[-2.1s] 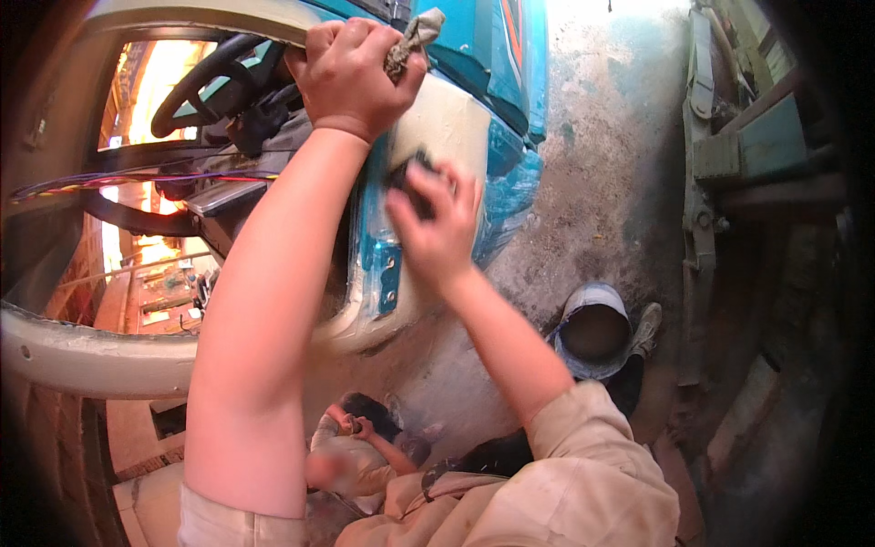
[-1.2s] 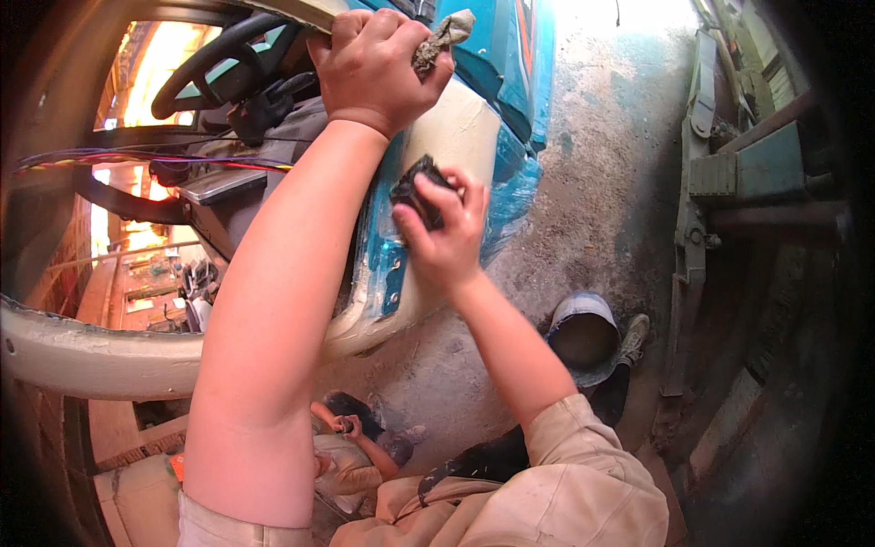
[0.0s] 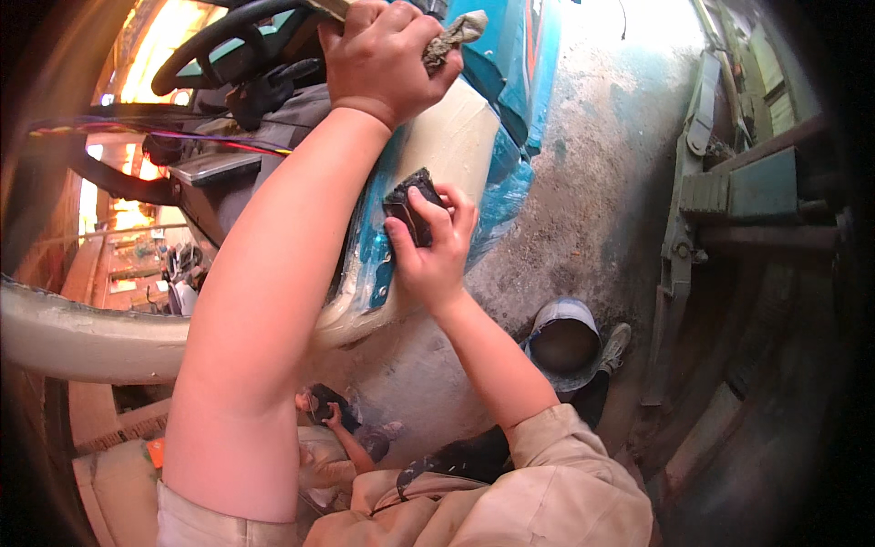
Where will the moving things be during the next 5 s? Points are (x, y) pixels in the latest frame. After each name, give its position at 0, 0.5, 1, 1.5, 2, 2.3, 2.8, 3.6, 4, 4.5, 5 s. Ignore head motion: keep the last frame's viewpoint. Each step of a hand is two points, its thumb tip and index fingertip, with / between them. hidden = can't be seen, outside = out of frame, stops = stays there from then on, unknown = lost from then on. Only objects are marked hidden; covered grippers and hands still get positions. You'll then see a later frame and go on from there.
gray-beige rag: (451, 40) (454, 39) (465, 32) (459, 35) (456, 37) (459, 43) (446, 56) (431, 194) (448, 232) (347, 189) (407, 99)
black sanding block: (414, 205) (441, 149) (482, 117) (490, 104) (473, 134) (463, 154) (549, 242) (621, 323) (642, 334) (631, 341) (637, 364)
left hand: (450, 52)/(428, 39) (456, 52)/(430, 38) (466, 42)/(444, 26) (465, 39)/(437, 25) (456, 47)/(435, 33) (451, 52)/(433, 38) (439, 69)/(421, 54) (430, 212)/(401, 194) (437, 220)/(449, 186) (407, 202)/(405, 196) (476, 104)/(468, 105)
right hand: (386, 223)/(409, 193) (416, 163)/(437, 139) (457, 115)/(479, 101) (471, 105)/(493, 94) (449, 141)/(475, 123) (437, 162)/(462, 134) (536, 243)/(545, 227) (613, 325)/(618, 308) (635, 336)/(643, 321) (625, 342)/(632, 329) (629, 366)/(636, 352)

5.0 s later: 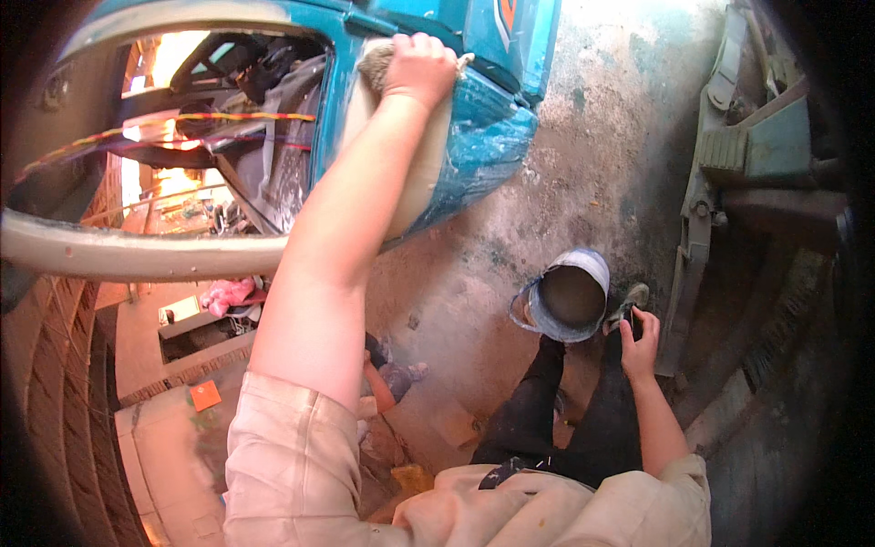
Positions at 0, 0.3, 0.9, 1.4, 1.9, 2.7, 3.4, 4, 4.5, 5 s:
gray-beige rag: (379, 64) (384, 202) (349, 169) (429, 171) (426, 99) (309, 51) (368, 92) (363, 98) stops
black sanding block: (633, 323) (609, 319) (627, 328) (643, 311) (639, 331) (612, 288) (480, 173) (428, 78) (441, 67) (441, 67)
left hand: (442, 60)/(435, 61) (439, 208)/(417, 202) (395, 172)/(391, 168) (416, 168)/(411, 167) (477, 110)/(459, 97) (357, 102)/(386, 83) (384, 81)/(366, 77) (383, 86)/(371, 79) (386, 90)/(373, 82) (375, 90)/(372, 83)
right hand: (624, 323)/(634, 309) (603, 323)/(614, 308) (620, 330)/(630, 317) (636, 313)/(646, 300) (631, 330)/(643, 318) (604, 289)/(618, 278) (463, 177)/(484, 159) (409, 81)/(433, 62) (424, 67)/(451, 52) (423, 76)/(447, 62)

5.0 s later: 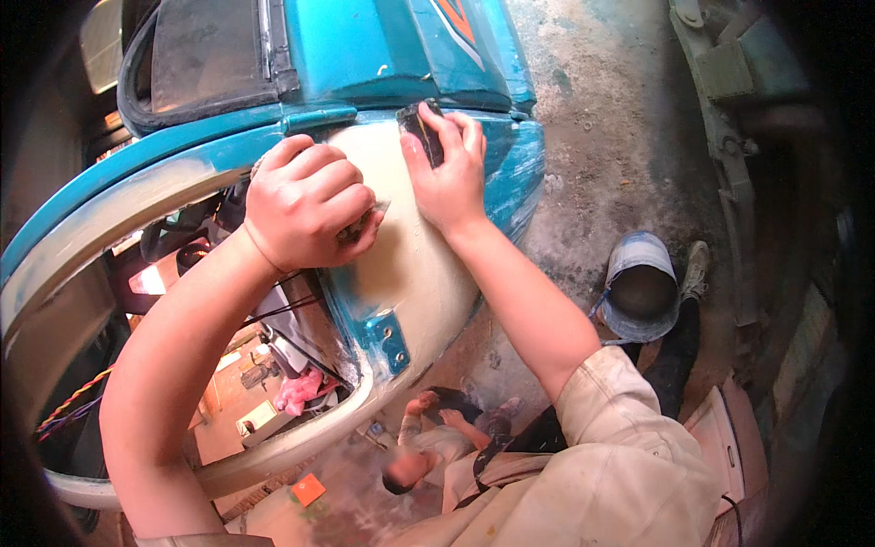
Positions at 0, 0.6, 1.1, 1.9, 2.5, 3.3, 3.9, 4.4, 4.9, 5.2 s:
black sanding block: (422, 131) (434, 204) (443, 224) (454, 214) (456, 227) (464, 276) (477, 174) (478, 173) (469, 180) (448, 205)
right hand: (408, 152)/(426, 122) (411, 220)/(432, 191) (425, 234)/(441, 205) (434, 229)/(454, 209) (436, 236)/(458, 202) (445, 272)/(464, 241) (459, 174)/(480, 151) (460, 171)/(479, 149) (448, 187)/(470, 160) (427, 215)/(445, 182)

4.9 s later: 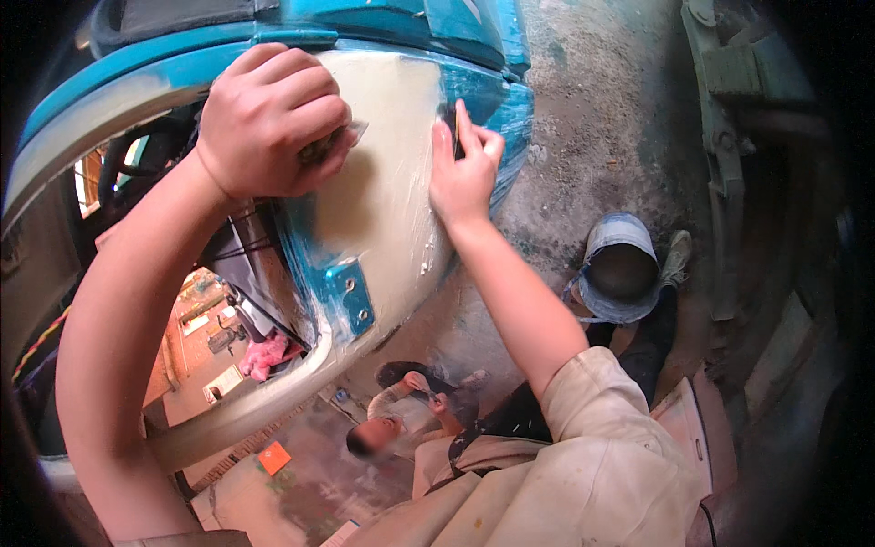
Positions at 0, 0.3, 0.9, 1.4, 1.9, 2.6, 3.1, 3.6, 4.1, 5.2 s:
gray-beige rag: (325, 148) (327, 153) (330, 147) (328, 148) (332, 157) (275, 74) (419, 258) (314, 106) (434, 169) (413, 245)
black sanding block: (453, 130) (428, 153) (434, 64) (408, 93) (401, 135) (523, 194) (604, 268) (624, 271) (617, 286) (656, 282)
left hand: (341, 127)/(324, 119) (334, 129)/(329, 123) (335, 126)/(330, 115) (340, 135)/(322, 126) (343, 140)/(322, 127) (373, 101)/(354, 89) (470, 264)/(459, 254) (398, 102)/(386, 106) (475, 154)/(461, 146) (467, 258)/(458, 257)
right hand: (430, 135)/(456, 110) (404, 162)/(427, 128) (416, 66)/(440, 45) (382, 107)/(403, 75) (369, 151)/(388, 111) (505, 192)/(520, 164) (592, 271)/(601, 243) (616, 277)/(623, 250) (609, 296)/(614, 269) (650, 288)/(653, 262)

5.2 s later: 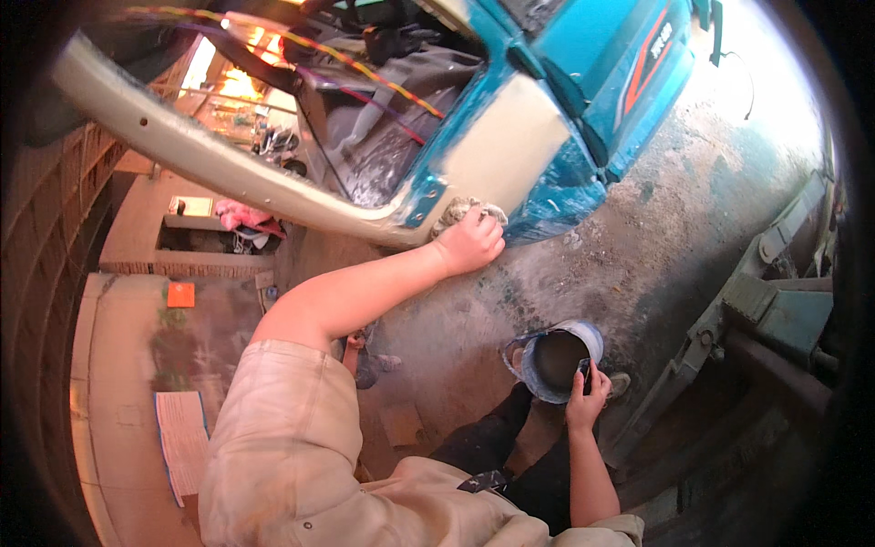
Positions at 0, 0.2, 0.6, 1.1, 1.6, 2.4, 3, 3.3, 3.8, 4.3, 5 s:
gray-beige rag: (465, 213) (451, 230) (366, 235) (253, 166) (270, 186) (390, 222) (186, 157) (186, 155) (178, 155) (178, 158) (181, 163)
black sanding block: (585, 375) (571, 380) (559, 380) (509, 334) (475, 333) (486, 388) (410, 260) (398, 241) (377, 230) (394, 248) (376, 242)
left hand: (489, 249)/(484, 243) (459, 264)/(453, 260) (372, 272)/(369, 267) (275, 195)/(292, 181) (307, 224)/(300, 222) (405, 260)/(402, 251) (218, 170)/(214, 172) (211, 181)/(206, 171) (177, 167)/(190, 177) (175, 170)/(189, 183) (178, 179)/(193, 189)
right hand: (578, 374)/(593, 361) (563, 378)/(577, 364) (551, 378)/(567, 364) (496, 333)/(516, 319) (464, 328)/(484, 323) (478, 383)/(499, 379) (399, 267)/(412, 253) (375, 246)/(401, 233) (353, 236)/(381, 218) (362, 244)/(392, 228) (350, 235)/(384, 219)

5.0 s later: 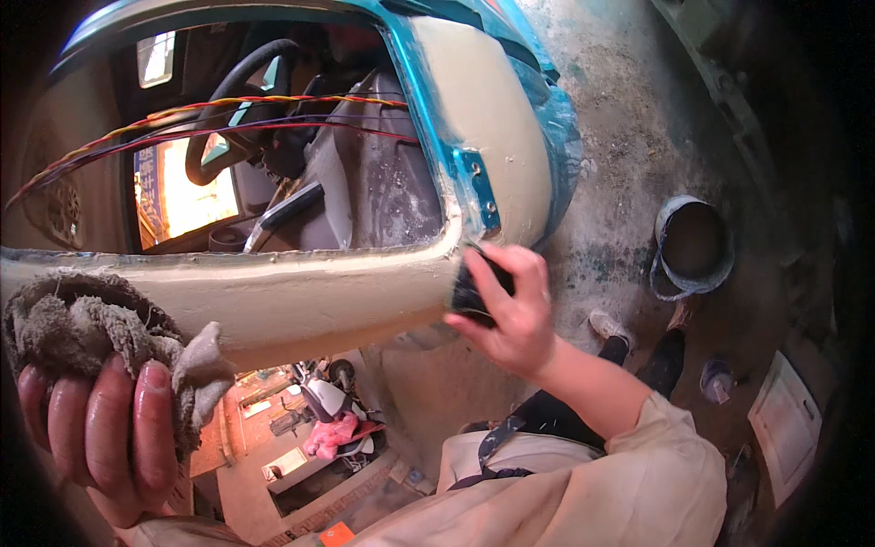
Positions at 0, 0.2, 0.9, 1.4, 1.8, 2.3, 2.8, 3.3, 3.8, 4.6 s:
gray-beige rag: (112, 342) (112, 334) (138, 280) (137, 273) (154, 323) (134, 282) (117, 289) (114, 291) (123, 282) (130, 286)
black sanding block: (477, 286) (466, 287) (459, 252) (447, 299) (458, 301) (462, 217) (475, 238) (473, 271) (463, 292) (458, 297)
left hand: (136, 381)/(141, 369) (144, 374)/(144, 362) (126, 335)/(102, 306) (124, 306)/(101, 294) (205, 354)/(146, 322) (141, 309)/(103, 311) (154, 315)/(110, 316) (137, 301)/(102, 306) (138, 299)/(97, 304) (131, 302)/(99, 306)
right hand: (441, 313)/(459, 247) (433, 327)/(451, 257) (430, 278)/(460, 220) (421, 304)/(457, 246) (429, 311)/(467, 256) (441, 234)/(472, 189) (434, 254)/(478, 202) (457, 300)/(492, 240) (446, 314)/(474, 258) (446, 315)/(472, 259)

